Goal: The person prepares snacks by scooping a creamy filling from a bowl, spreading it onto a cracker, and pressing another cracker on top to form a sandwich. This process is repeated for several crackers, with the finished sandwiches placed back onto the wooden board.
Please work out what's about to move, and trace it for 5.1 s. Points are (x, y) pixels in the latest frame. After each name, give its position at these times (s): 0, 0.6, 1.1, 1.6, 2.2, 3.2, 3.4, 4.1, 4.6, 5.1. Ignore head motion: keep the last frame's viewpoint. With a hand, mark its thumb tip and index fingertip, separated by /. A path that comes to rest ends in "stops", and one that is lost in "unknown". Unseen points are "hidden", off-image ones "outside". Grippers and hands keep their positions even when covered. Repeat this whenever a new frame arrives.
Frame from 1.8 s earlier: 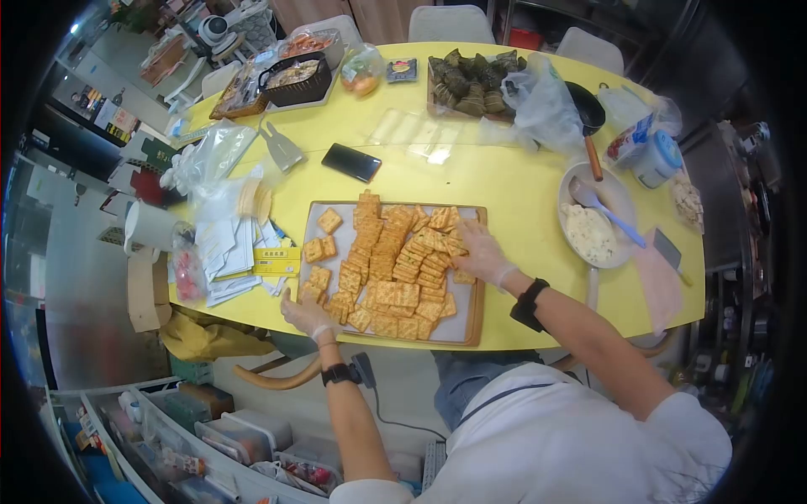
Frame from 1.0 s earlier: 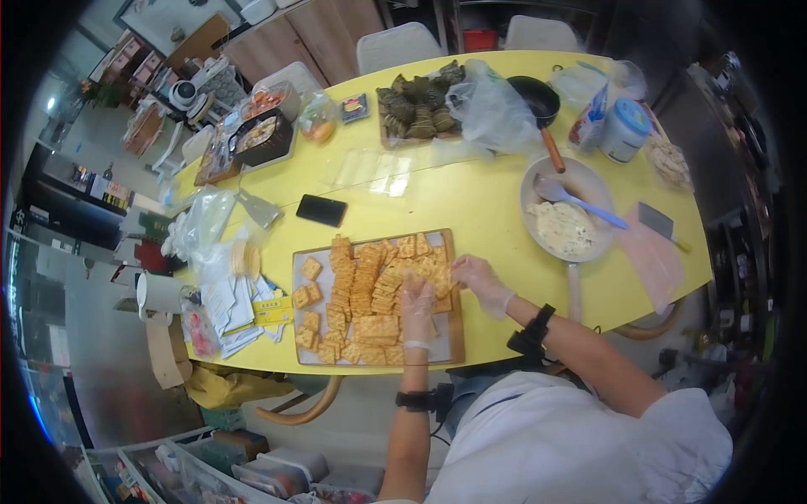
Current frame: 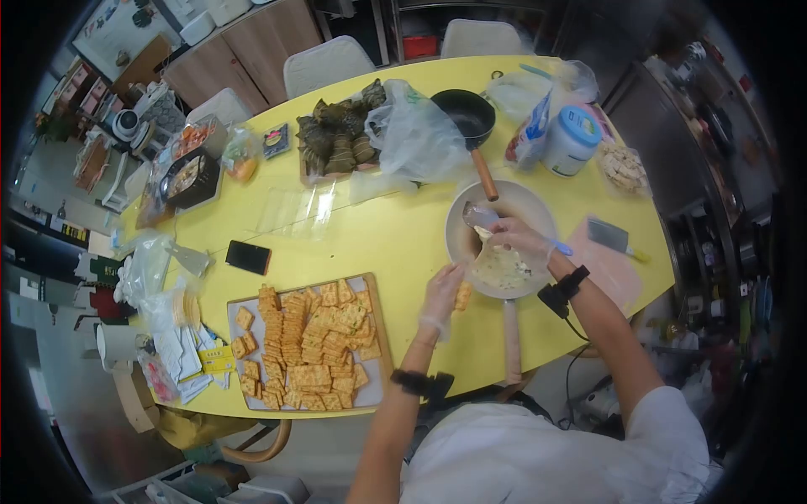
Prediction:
square orange cracker: (463, 296) (476, 287) (486, 278) (495, 298) (486, 323) (482, 327) (485, 327) (436, 362) (332, 416) (326, 392)
square orange cracker: hidden hidden hidden hidden hidden hidden hidden hidden (344, 326) (339, 363)
lump of creamy white filling: (484, 234) (500, 240) (543, 244) (511, 291) (490, 321) (481, 321) (485, 320) (437, 358) (332, 414) (325, 390)
left hand: (464, 272)/(463, 261) (512, 260)/(507, 257) (482, 255)/(482, 245) (489, 311)/(493, 282) (490, 325)/(490, 295) (481, 335)/(480, 301) (477, 332)/(479, 304) (416, 352)/(429, 330) (327, 415)/(321, 399) (304, 394)/(316, 374)
right hand: (489, 241)/(489, 239) (515, 260)/(512, 253) (558, 240)/(540, 238) (499, 300)/(506, 272) (498, 313)/(500, 295) (494, 330)/(492, 304) (488, 328)/(491, 303) (440, 342)/(440, 324) (352, 337)/(351, 322) (345, 378)/(341, 342)

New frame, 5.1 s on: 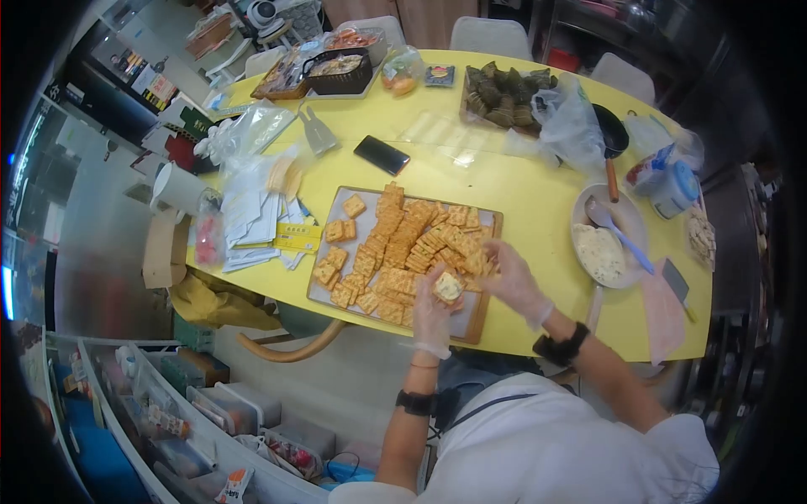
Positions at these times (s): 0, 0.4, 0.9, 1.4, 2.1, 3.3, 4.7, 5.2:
square orange cracker: (448, 290) (490, 273) (498, 282) hidden hidden hidden hidden hidden
square orange cracker: (479, 263) (493, 267) (497, 276) (338, 254) hidden hidden hidden hidden
lump of creamy white filling: hidden hidden hidden hidden hidden hidden (660, 230) (624, 269)
left hand: (428, 282)/(443, 270) (494, 272)/(485, 254) (502, 285)/(495, 265) (355, 250)/(349, 245) (348, 214)/(325, 211) (375, 194)/(354, 176) (620, 253)/(615, 253) (521, 236)/(509, 214)
right hand: (480, 279)/(488, 245) (500, 293)/(510, 257) (513, 286)/(516, 270) (543, 281)/(545, 266) (584, 281)/(584, 271) (598, 241)/(601, 233) (666, 224)/(660, 223) (631, 257)/(625, 256)

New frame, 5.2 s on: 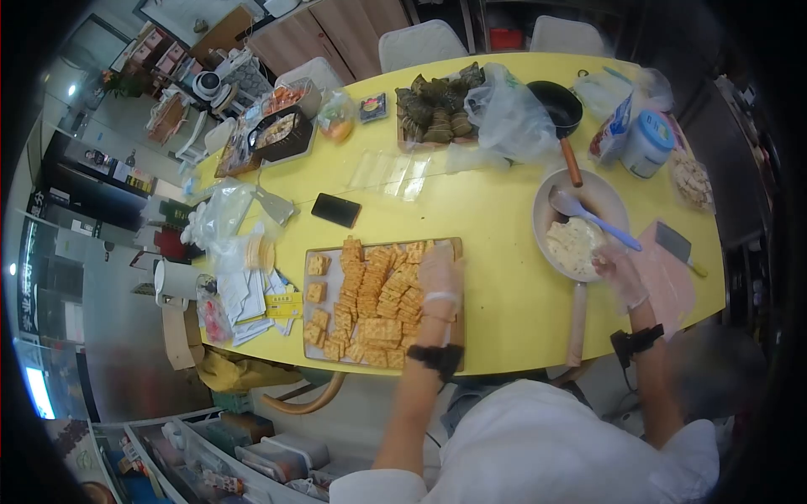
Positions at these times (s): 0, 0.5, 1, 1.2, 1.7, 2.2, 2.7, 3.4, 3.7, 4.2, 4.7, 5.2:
square orange cracker: hidden (428, 258) (520, 283) (521, 277) (523, 288) (524, 290) (521, 301) (516, 291) (515, 293) (519, 302) (512, 304) (437, 335)
lump of creamy white filling: (600, 261) (539, 260) (529, 274) (524, 281) (527, 293) (522, 285) (521, 290) (516, 287) (513, 290) (518, 298) (510, 301) (436, 330)
left hand: (472, 264)/(455, 244) (440, 274)/(433, 258) (512, 277)/(508, 249) (511, 279)/(508, 253) (520, 284)/(516, 264) (518, 288)/(520, 272) (514, 281)/(513, 276) (503, 283)/(510, 271) (504, 287)/(509, 271) (517, 298)/(515, 279) (496, 284)/(506, 281) (445, 340)/(432, 315)
right hand: (606, 246)/(600, 246) (562, 258)/(545, 255) (538, 291)/(522, 263) (537, 292)/(538, 256) (532, 281)/(528, 264) (529, 286)/(522, 271) (528, 280)/(524, 270) (521, 295)/(518, 266) (523, 294)/(517, 268) (532, 280)/(523, 280) (519, 294)/(513, 277) (475, 298)/(474, 280)

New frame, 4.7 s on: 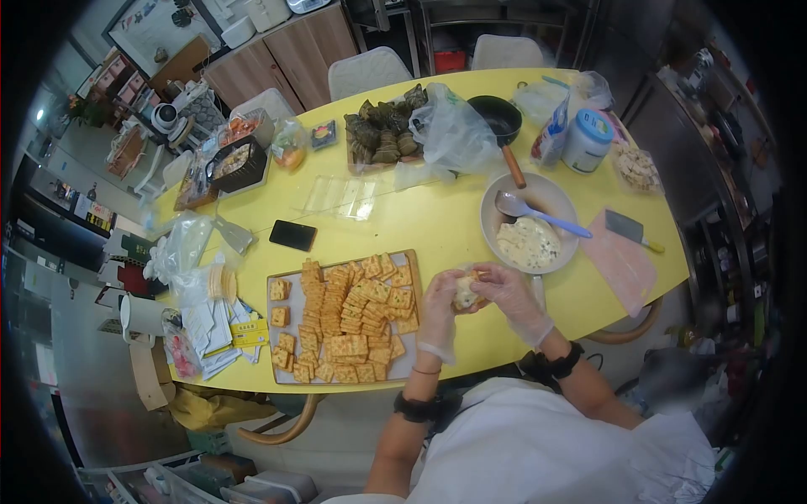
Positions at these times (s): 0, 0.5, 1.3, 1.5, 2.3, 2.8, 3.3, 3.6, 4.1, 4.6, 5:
square orange cracker: (469, 295) (403, 338) (374, 322) (388, 314) (367, 323) (281, 344) hidden hidden hidden hidden hidden
square orange cracker: hidden hidden (403, 296) (390, 306) (369, 317) (281, 340) (280, 334) stops
lump of creamy white filling: (467, 292) (401, 334) (371, 321) hidden hidden hidden hidden hidden hidden hidden hidden
left hand: (450, 278)/(460, 275) (411, 342)/(395, 320) (358, 325)/(362, 309) (390, 313)/(384, 298) (362, 324)/(358, 311) (274, 337)/(270, 337) (286, 345)/(263, 333) (290, 351)/(262, 340) (291, 358)/(274, 350) (298, 367)/(277, 367) (315, 355)/(293, 357)
right hand: (474, 283)/(466, 270) (434, 300)/(431, 284) (393, 314)/(398, 286) (392, 323)/(392, 292) (397, 318)/(400, 302) (501, 281)/(499, 273) (477, 283)/(477, 270) (464, 294)/(463, 281) (473, 293)/(473, 281) (385, 272)/(372, 253) (390, 289)/(380, 278)

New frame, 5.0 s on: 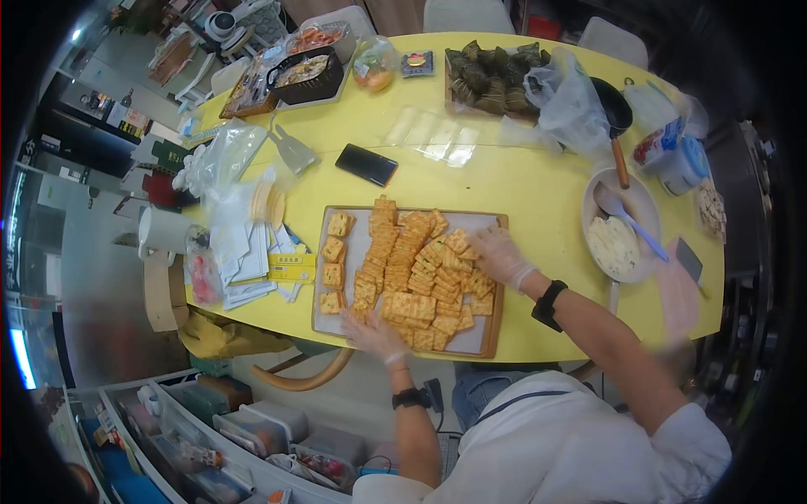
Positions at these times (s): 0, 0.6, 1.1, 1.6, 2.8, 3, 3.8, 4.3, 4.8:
square orange cracker: hidden hidden hidden hidden hidden hidden hidden (482, 233) (577, 274)
lump of creamy white filling: hidden hidden hidden (637, 223) (637, 230) (648, 243) (617, 255) (599, 263) (583, 258)
left hand: (372, 311)/(345, 308) (466, 293)/(449, 276) (476, 265)/(469, 247) (635, 247)/(634, 229) (628, 250)/(628, 237) (624, 248)/(620, 245) (499, 249)/(489, 229) (500, 244)/(488, 237) (569, 254)/(573, 243)
right hand: (480, 256)/(471, 240) (513, 270)/(509, 275) (602, 232)/(603, 223) (641, 238)/(641, 224) (641, 245)/(637, 242) (653, 251)/(646, 243) (628, 263)/(622, 249) (612, 260)/(601, 256) (596, 267)/(593, 263)

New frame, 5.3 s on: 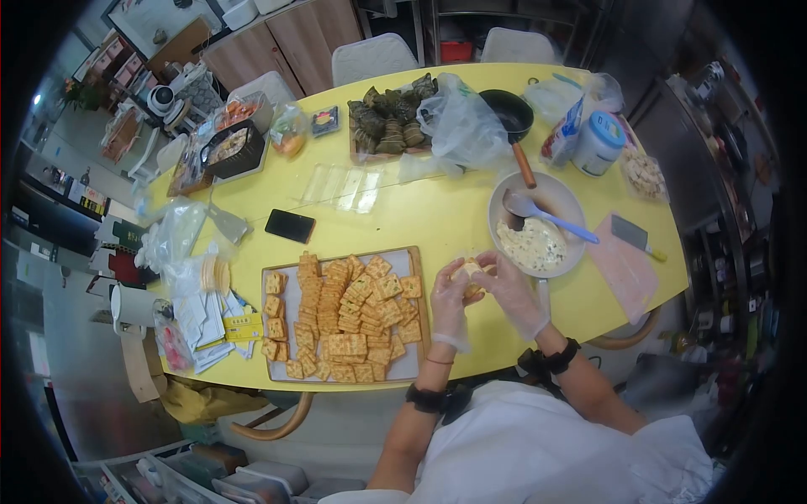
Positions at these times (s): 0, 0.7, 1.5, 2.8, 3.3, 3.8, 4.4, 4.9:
square orange cracker: (473, 282) (471, 287) (463, 291) (384, 316) (400, 311) (370, 323) (267, 348) (268, 348)
square orange cracker: hidden hidden hidden (408, 298) (399, 307) (368, 318) (265, 344) (267, 344)
lump of creamy white filling: (473, 271) (471, 277) (462, 284) (382, 313) hidden hidden hidden hidden
left hand: (465, 273)/(463, 263) (463, 280)/(463, 266) (462, 289)/(458, 270) (357, 315)/(377, 297) (404, 311)/(393, 295) (364, 324)/(360, 313) (258, 344)/(255, 346) (285, 352)/(257, 338)
right hand: (476, 275)/(480, 262) (472, 277)/(477, 269) (475, 287)/(473, 272) (409, 315)/(409, 277) (412, 317)/(411, 287) (406, 314)/(405, 299) (438, 325)/(435, 311) (438, 328)/(436, 316)

